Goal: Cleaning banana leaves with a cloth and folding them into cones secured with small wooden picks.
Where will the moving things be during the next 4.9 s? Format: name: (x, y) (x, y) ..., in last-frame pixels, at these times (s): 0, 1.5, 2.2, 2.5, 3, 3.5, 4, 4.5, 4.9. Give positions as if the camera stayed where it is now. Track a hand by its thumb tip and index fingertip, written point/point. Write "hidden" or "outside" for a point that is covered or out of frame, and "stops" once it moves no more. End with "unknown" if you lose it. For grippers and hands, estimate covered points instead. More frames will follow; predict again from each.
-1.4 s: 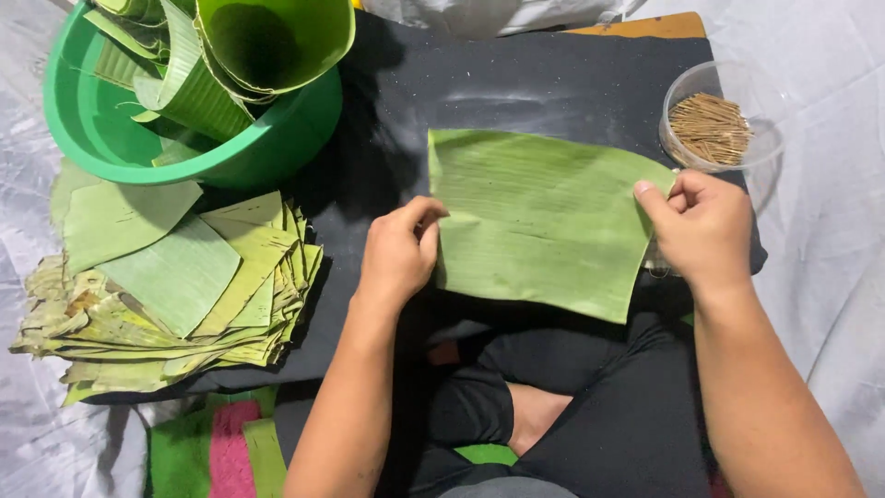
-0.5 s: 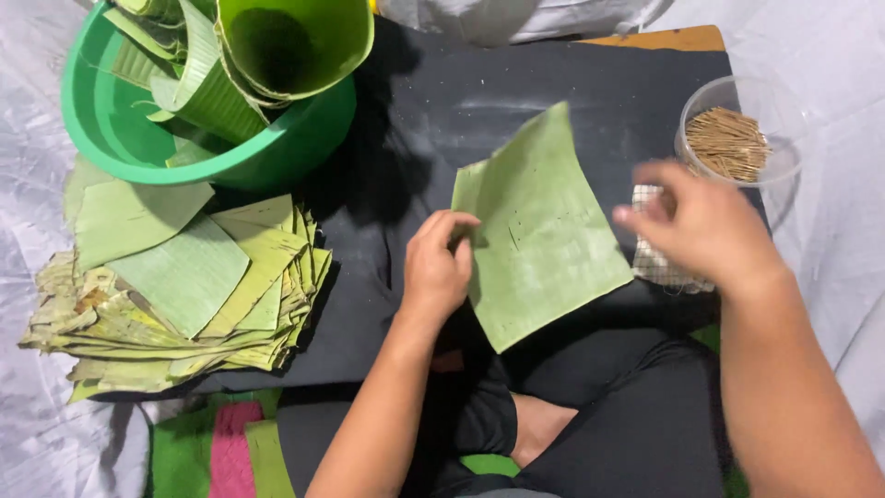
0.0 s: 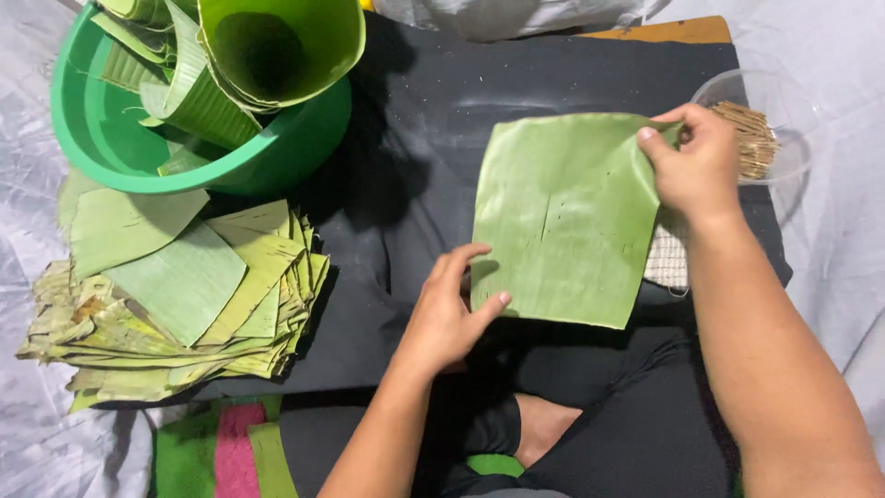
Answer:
banana leaf piece: (567, 221) (578, 267) (557, 254) (546, 268) (548, 288) (608, 264) (601, 247) (601, 251) (580, 232)
left hand: (500, 303)/(487, 250) (465, 224)/(475, 239) (456, 206)/(463, 234) (471, 202)/(475, 226) (515, 227)/(519, 248) (503, 251)/(506, 265) (493, 266)/(504, 275) (476, 272)/(492, 277) (491, 265)/(502, 269)
right hand: (647, 139)/(652, 133) (683, 189)/(661, 204) (603, 202)/(580, 205) (549, 222)/(535, 219) (558, 277)/(556, 278) (713, 320)/(656, 307) (579, 303)/(571, 290) (585, 290)/(597, 285) (597, 310)/(749, 221)

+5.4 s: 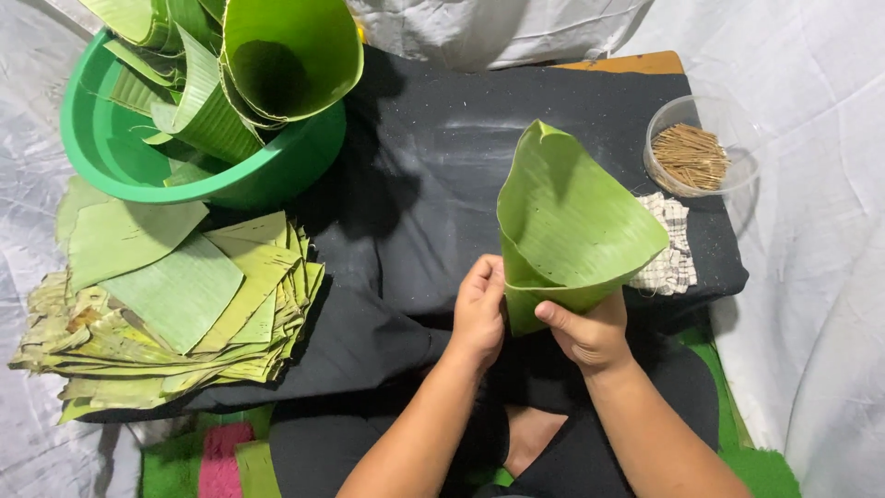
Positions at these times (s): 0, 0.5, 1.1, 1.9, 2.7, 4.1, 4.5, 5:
banana leaf piece: (567, 232) (560, 226) (526, 232) (559, 256) (522, 213) (579, 132) (596, 102) (600, 95)
left hand: (497, 263)/(507, 276) (526, 303)/(551, 284) (541, 333)/(527, 275) (530, 349)/(535, 280) (477, 269)/(535, 273) (553, 203)/(564, 186) (569, 161)/(580, 153) (572, 157)/(584, 150)
right hand: (523, 311)/(573, 248) (522, 299)/(579, 237) (567, 312)/(633, 186) (587, 358)/(563, 344) (524, 279)/(594, 193) (588, 225)/(606, 175) (691, 169)/(693, 166) (693, 155)/(692, 153)

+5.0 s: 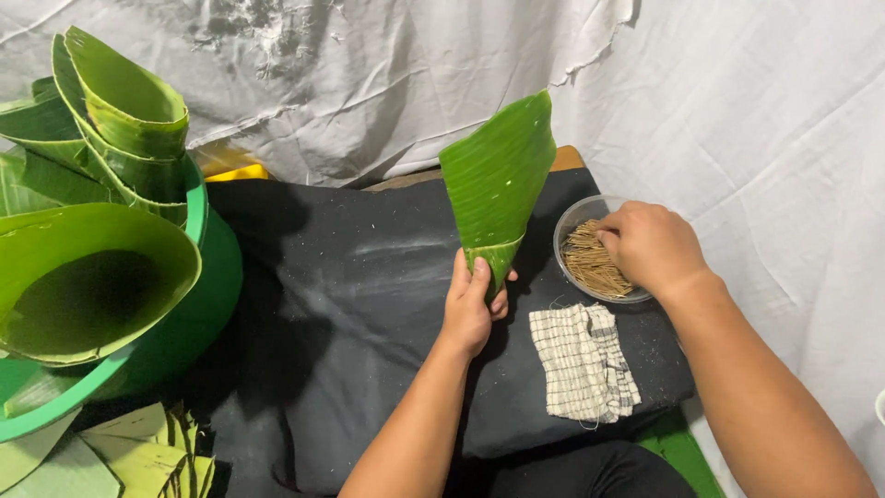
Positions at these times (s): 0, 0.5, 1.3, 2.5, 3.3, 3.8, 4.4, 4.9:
banana leaf piece: (495, 187) (495, 183) (503, 193) (515, 191) (500, 190) (503, 191) (523, 185) (519, 185)
right hand: (605, 235)/(605, 230) (589, 266)/(583, 258) (535, 274)/(533, 272) (544, 262)/(539, 263) (542, 288)/(534, 282) (541, 288)/(533, 282) (541, 277)/(533, 279) (537, 281)/(531, 278)

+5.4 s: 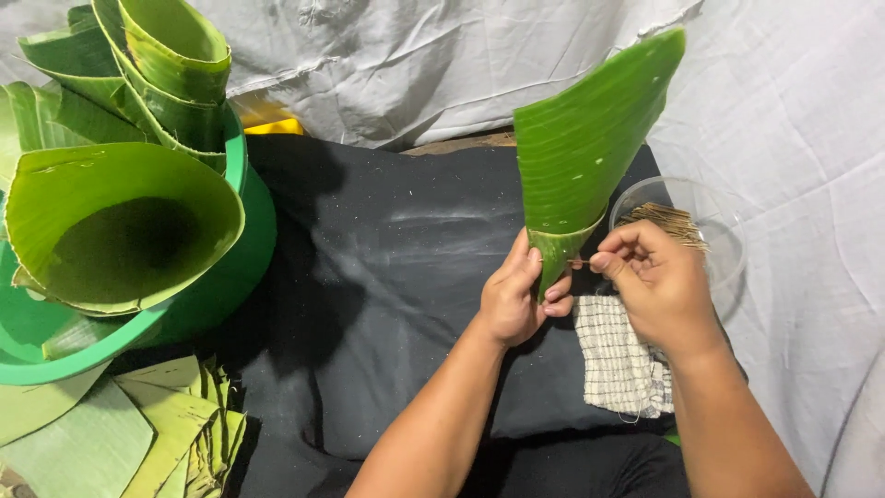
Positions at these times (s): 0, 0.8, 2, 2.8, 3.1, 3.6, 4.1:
banana leaf piece: (581, 155) (602, 164) (420, 313) (133, 261) (150, 249) (118, 226) (118, 226)
small wooden pick: (577, 261) (539, 263) hidden hidden hidden hidden hidden
left hand: (536, 252)/(549, 211) (547, 261)/(565, 221) (454, 355)/(429, 322) (157, 322)/(33, 288) (186, 283)/(165, 261) (139, 341)/(73, 294) (244, 408)/(233, 377)
right hand: (591, 253)/(597, 248) (571, 265)/(603, 234) (465, 368)/(460, 320) (226, 296)/(226, 257) (227, 313)/(207, 214) (262, 329)/(242, 296) (303, 339)/(276, 303)

